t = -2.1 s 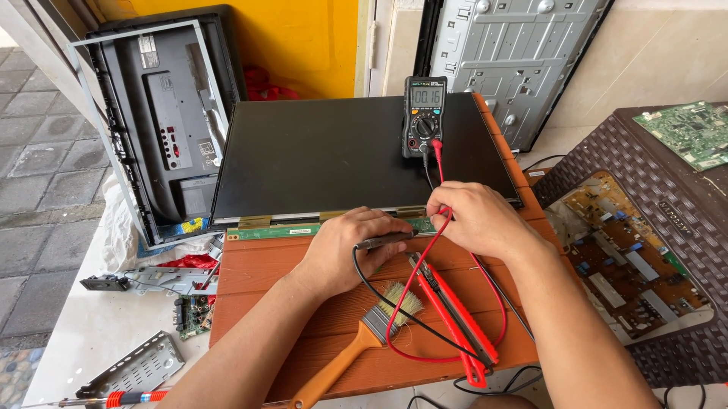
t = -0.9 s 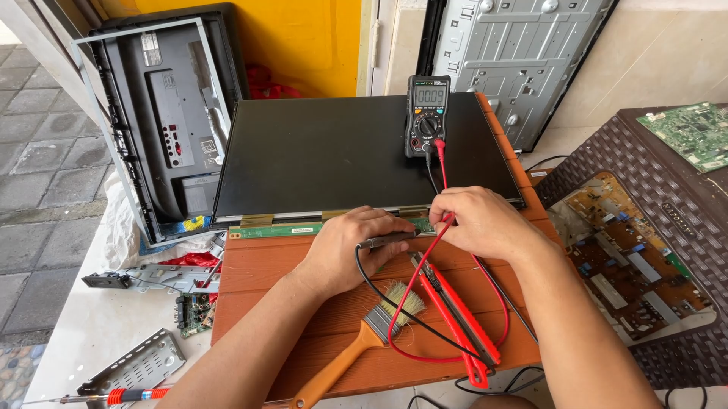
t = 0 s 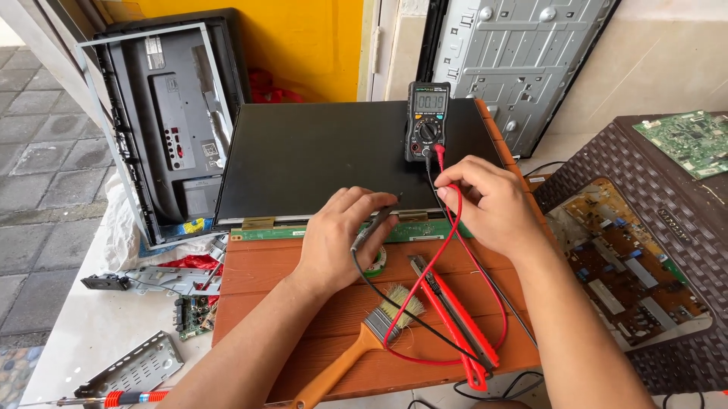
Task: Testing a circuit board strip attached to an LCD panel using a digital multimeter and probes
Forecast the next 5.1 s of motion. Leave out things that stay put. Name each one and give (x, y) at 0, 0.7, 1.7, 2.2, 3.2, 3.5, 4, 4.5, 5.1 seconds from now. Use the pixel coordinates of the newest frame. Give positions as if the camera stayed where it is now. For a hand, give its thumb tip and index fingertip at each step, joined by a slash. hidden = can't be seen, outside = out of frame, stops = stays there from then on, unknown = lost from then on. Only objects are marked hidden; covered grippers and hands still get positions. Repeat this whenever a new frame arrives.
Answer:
grey multimeter probe with black cable: (372, 226) (422, 220) (504, 218) (483, 229) stops
red multimeter lead: (421, 276) (447, 272) stops
left hand: (394, 220)/(393, 203) (415, 241)/(393, 236) (411, 248)/(405, 234) stops
right hand: (445, 190)/(438, 189) (410, 236)/(399, 213) (460, 202)/(447, 195) (440, 222)/(435, 221) (442, 221)/(435, 222) (443, 221)/(435, 223) (444, 222)/(436, 224) (444, 225)/(438, 229) (441, 228)/(434, 231)

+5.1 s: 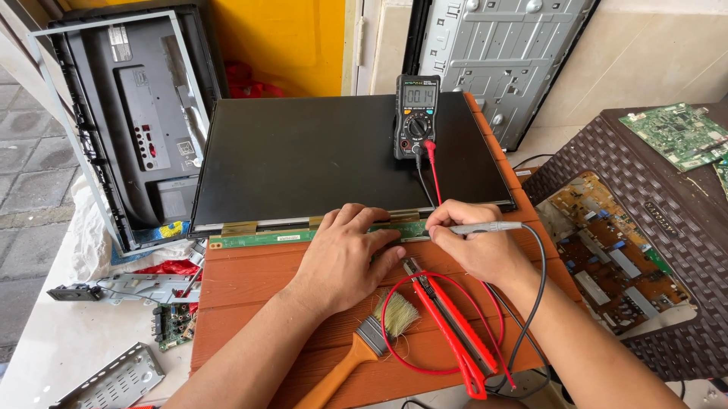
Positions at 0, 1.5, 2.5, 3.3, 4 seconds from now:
grey multimeter probe with black cable: (480, 227) (456, 253) (450, 255) stops
left hand: (401, 251)/(395, 238) (376, 240)/(383, 228) (375, 244)/(373, 243) stops
right hand: (434, 231)/(427, 235) (417, 243)/(408, 237) (414, 253)/(402, 246) stops

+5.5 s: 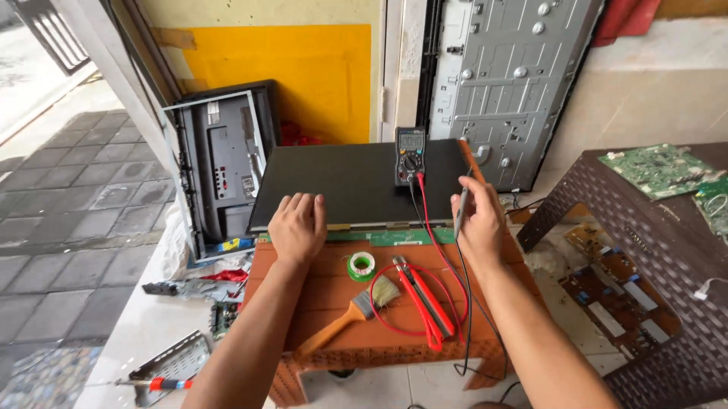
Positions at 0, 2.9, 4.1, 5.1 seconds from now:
grey multimeter probe with black cable: (461, 211) hidden (414, 265) (414, 265)
left hand: (320, 197)/(317, 210) (180, 347)/(167, 324) (384, 205)/(385, 209) (380, 203)/(375, 205)
right hand: (454, 195)/(458, 179) (360, 264)/(365, 263) (393, 198)/(389, 199) (387, 195)/(384, 206)

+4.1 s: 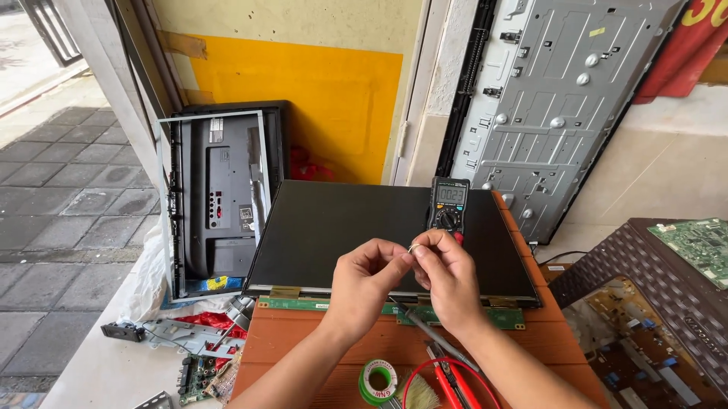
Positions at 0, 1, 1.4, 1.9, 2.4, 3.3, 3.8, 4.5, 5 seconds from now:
left hand: (407, 260)/(408, 265) (403, 259)/(397, 261) (401, 254)/(394, 254) (405, 254)/(400, 255) (401, 264)/(396, 264) (393, 269)/(381, 272) (391, 263)/(386, 264) (388, 259)/(387, 257) (414, 306)/(404, 300)

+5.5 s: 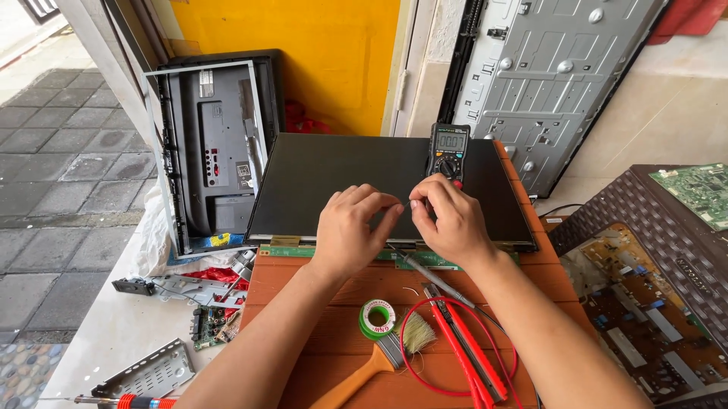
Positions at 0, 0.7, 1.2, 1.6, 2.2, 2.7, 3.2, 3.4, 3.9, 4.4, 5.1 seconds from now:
short piece of thin wire: (409, 203) (405, 207) (400, 205) (403, 201) (403, 200) (402, 201) (418, 191) (415, 199) (409, 204) (407, 207) (401, 206)
left hand: (399, 208)/(395, 206) (403, 211)/(402, 200) (397, 206)/(396, 205) (396, 208)/(392, 208) (394, 206)/(391, 206) (393, 203)/(390, 204) (398, 227)/(396, 228) (396, 258)/(386, 261) (400, 210)/(393, 196) (398, 211)/(397, 209) (395, 210)/(393, 208)
right hand: (417, 196)/(414, 199) (405, 206)/(398, 205) (401, 214)/(395, 211) (409, 200)/(406, 194) (409, 197)/(406, 197) (412, 199)/(408, 200) (435, 185)/(430, 191) (431, 191)/(428, 199) (417, 203)/(416, 208) (416, 203)/(413, 209) (408, 203)/(400, 199)

